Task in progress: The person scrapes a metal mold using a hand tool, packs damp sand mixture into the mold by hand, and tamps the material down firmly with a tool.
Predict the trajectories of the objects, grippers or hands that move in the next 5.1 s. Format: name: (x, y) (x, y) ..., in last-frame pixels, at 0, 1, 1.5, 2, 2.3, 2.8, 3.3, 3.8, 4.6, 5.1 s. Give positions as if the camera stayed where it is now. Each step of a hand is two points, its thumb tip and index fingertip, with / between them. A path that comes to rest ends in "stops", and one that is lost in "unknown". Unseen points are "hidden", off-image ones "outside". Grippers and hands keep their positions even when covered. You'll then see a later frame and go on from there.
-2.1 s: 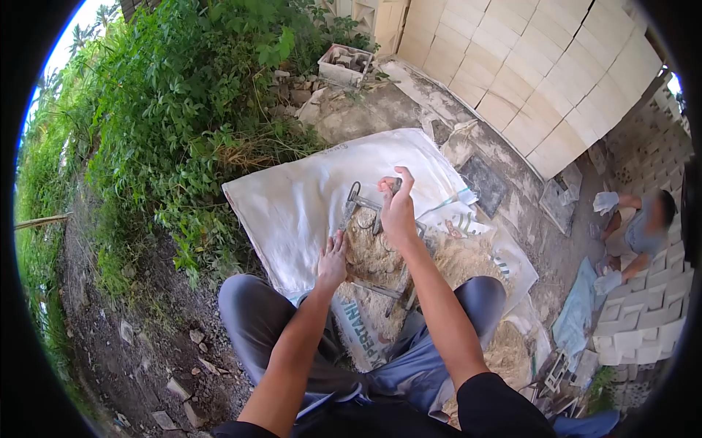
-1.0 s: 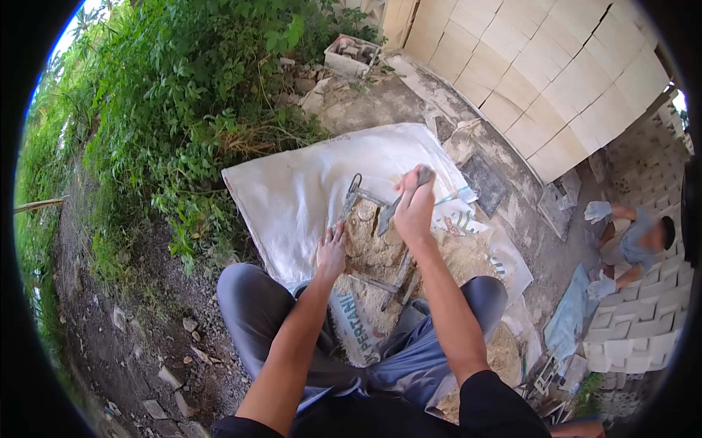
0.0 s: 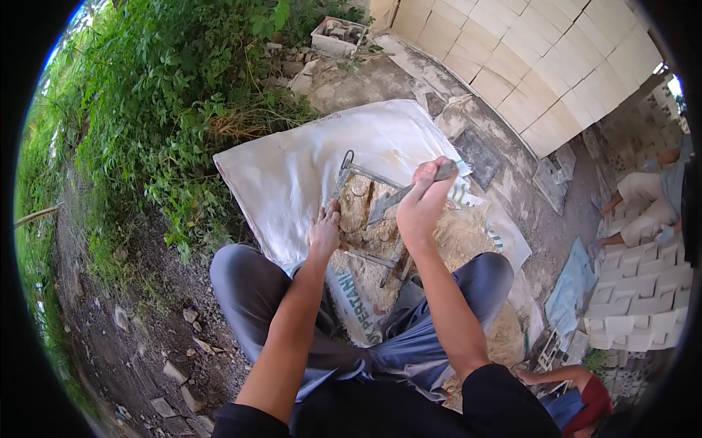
gray metal tamping tool with flat head: (406, 194) (428, 189) (481, 206) (507, 198) (503, 201) (501, 197) (490, 186) (415, 161) (427, 150) (409, 152)
left hand: (339, 248)/(337, 215) (342, 251)/(340, 226) (376, 203)/(366, 183) (409, 209)/(407, 195) (406, 209)/(399, 198) (388, 201)/(376, 183) (400, 230)/(398, 207) (380, 228)/(378, 204) stops
right hand: (422, 167)/(422, 164) (449, 157)/(440, 155) (501, 165)/(483, 165) (528, 164)/(513, 167) (523, 163)/(507, 164) (519, 157)/(499, 160) (515, 157)/(487, 178) (444, 138)/(429, 162) (456, 133)/(436, 160) (441, 132)/(425, 158)

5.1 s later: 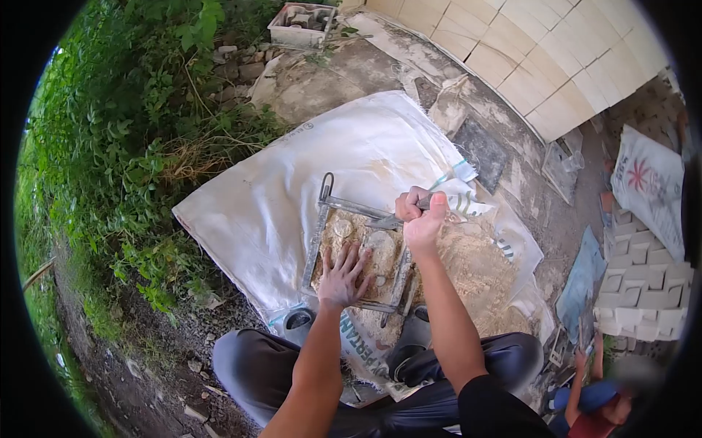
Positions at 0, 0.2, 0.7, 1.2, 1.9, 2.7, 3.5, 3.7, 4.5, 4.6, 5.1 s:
gray metal tamping tool with flat head: (401, 215) (402, 209) (354, 208) (347, 201) (353, 202) (398, 219) (428, 221) (434, 219) (374, 217) (368, 213) (396, 205)
right hand: (450, 185)/(425, 214) (451, 175)/(421, 211) (399, 174)/(380, 208) (379, 170)/(366, 205) (380, 164)/(369, 201) (437, 207)/(416, 229) (480, 199)/(448, 225) (481, 193)/(446, 223) (426, 187)/(399, 219) (398, 187)/(383, 215) (454, 170)/(422, 206)

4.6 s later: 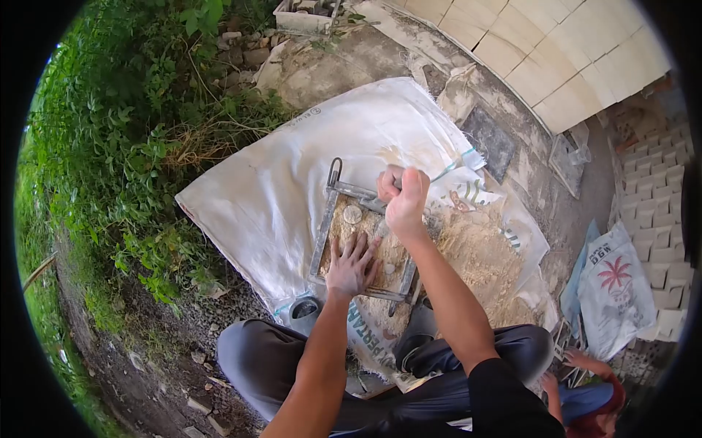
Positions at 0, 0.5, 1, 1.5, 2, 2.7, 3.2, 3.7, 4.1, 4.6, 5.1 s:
gray metal tamping tool with flat head: (385, 196) (417, 188) (394, 199) (390, 209) (399, 196) (562, 283) (573, 289) (510, 317) (503, 316) (547, 302) (548, 296)
left hand: (378, 261)/(378, 237) (378, 262)/(377, 237) (376, 263)/(369, 248) (377, 262)/(369, 249) (375, 263)/(370, 250) (405, 253)/(407, 225) (401, 269)/(410, 257) (376, 291)/(383, 282) (382, 282)/(374, 250) (373, 258)/(373, 243) (374, 261)/(367, 249)
right hand: (418, 169)/(399, 199) (478, 151)/(442, 190) (449, 172)/(420, 202) (430, 204)/(413, 216) (426, 160)/(410, 196) (627, 219)/(581, 259) (619, 234)/(573, 261) (574, 261)/(532, 292) (567, 250)/(529, 284) (590, 253)/(546, 281) (590, 246)/(547, 274)

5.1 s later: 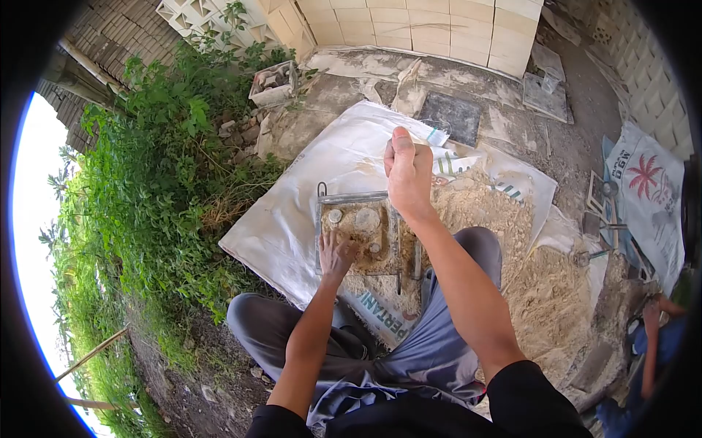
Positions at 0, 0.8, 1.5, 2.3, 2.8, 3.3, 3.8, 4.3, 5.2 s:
gray metal tamping tool with flat head: (401, 188) (351, 201) (323, 222) (325, 217) (327, 214) (310, 222) (322, 229) (335, 227) (352, 223)
left hand: (355, 244)/(348, 236) (352, 247)/(328, 234) (350, 262)/(327, 242) stops
right hand: (398, 129)/(397, 173) (343, 160)/(355, 197) (329, 179)/(336, 213) (332, 177)/(340, 208) (330, 179)/(335, 210) (318, 189)/(324, 218) (318, 199)/(329, 222) (333, 189)/(342, 216) (345, 187)/(352, 213)

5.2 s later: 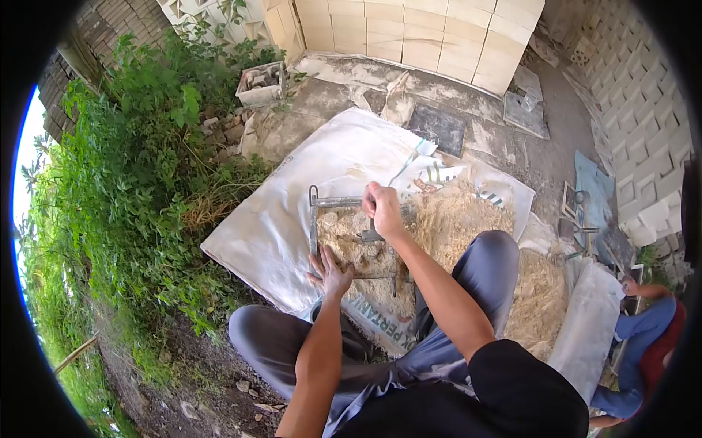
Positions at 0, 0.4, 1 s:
right hand: (369, 184)/(372, 211) (374, 170)/(377, 203) (369, 186)/(372, 215)

